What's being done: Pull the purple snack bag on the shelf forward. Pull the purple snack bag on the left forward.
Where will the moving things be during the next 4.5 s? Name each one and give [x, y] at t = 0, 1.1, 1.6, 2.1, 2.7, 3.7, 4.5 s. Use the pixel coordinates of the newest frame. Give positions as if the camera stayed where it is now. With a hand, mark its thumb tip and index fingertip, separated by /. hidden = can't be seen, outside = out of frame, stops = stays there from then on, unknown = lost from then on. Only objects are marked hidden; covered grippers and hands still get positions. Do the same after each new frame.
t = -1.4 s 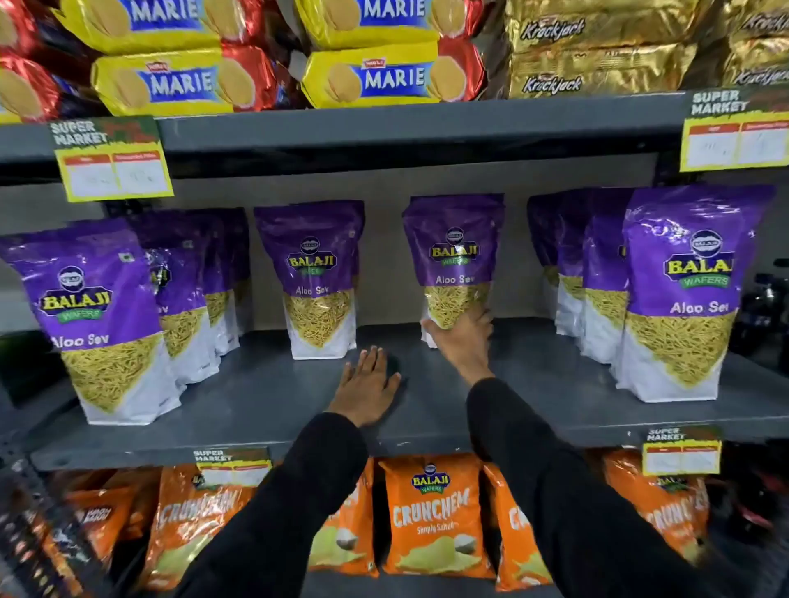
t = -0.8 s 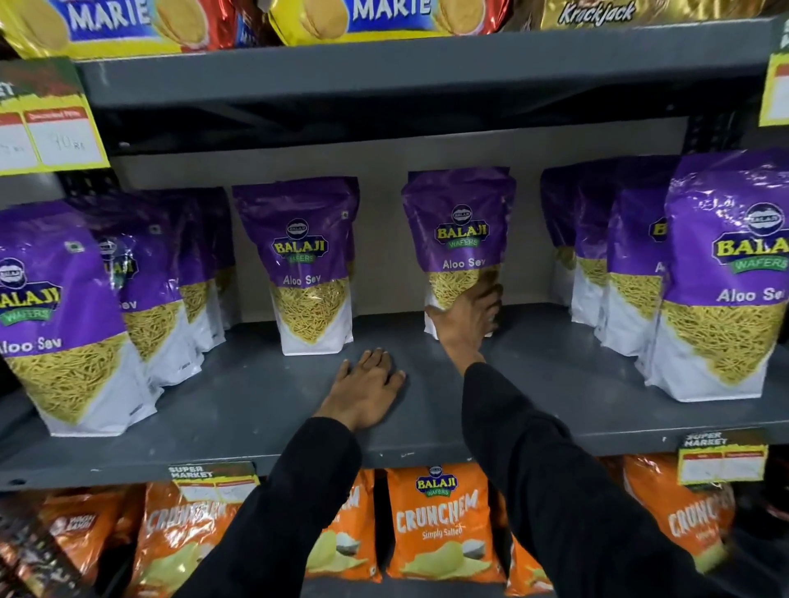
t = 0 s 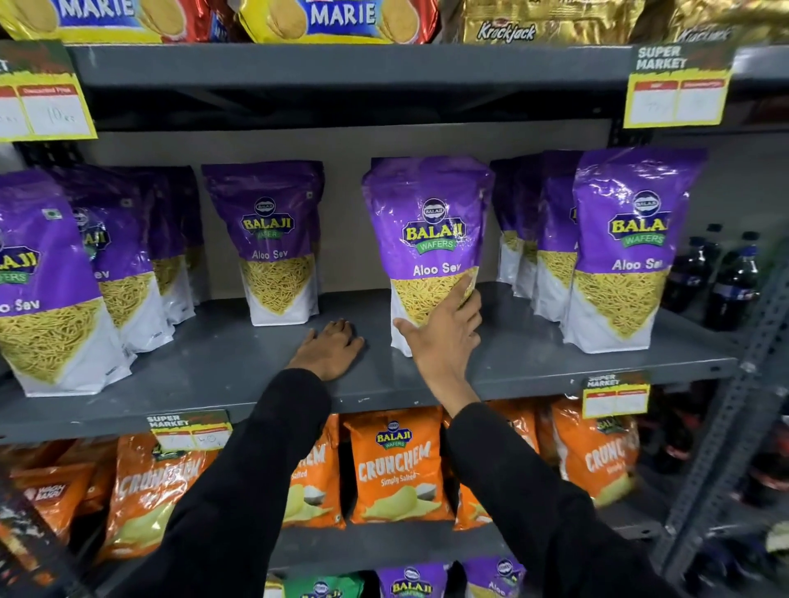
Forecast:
purple Balaji Aloo Sev bag: [269, 244] [269, 244] [269, 244] [269, 244] [264, 242] [247, 266] [205, 296]
left hand: [361, 339]/[351, 328] [359, 340]/[349, 335] [361, 340]/[352, 328] [337, 340]/[330, 321] [206, 359]/[208, 343] [203, 359]/[208, 338] [194, 366]/[200, 342]
right hand: [398, 321]/[473, 277] [399, 319]/[475, 284] [403, 318]/[479, 285] [384, 323]/[454, 287] [225, 303]/[304, 273] [208, 342]/[285, 293] [153, 393]/[258, 323]

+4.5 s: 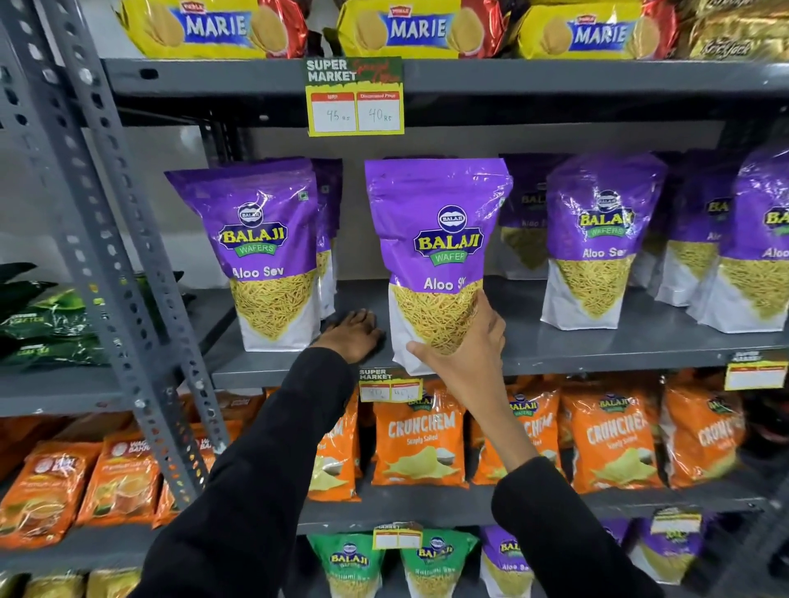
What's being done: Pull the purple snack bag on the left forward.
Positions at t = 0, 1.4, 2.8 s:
purple Balaji Aloo Sev bag: [439, 264] [434, 246] [439, 248]
right hand: [405, 341]/[478, 289] [402, 319]/[467, 273] [408, 318]/[472, 272]

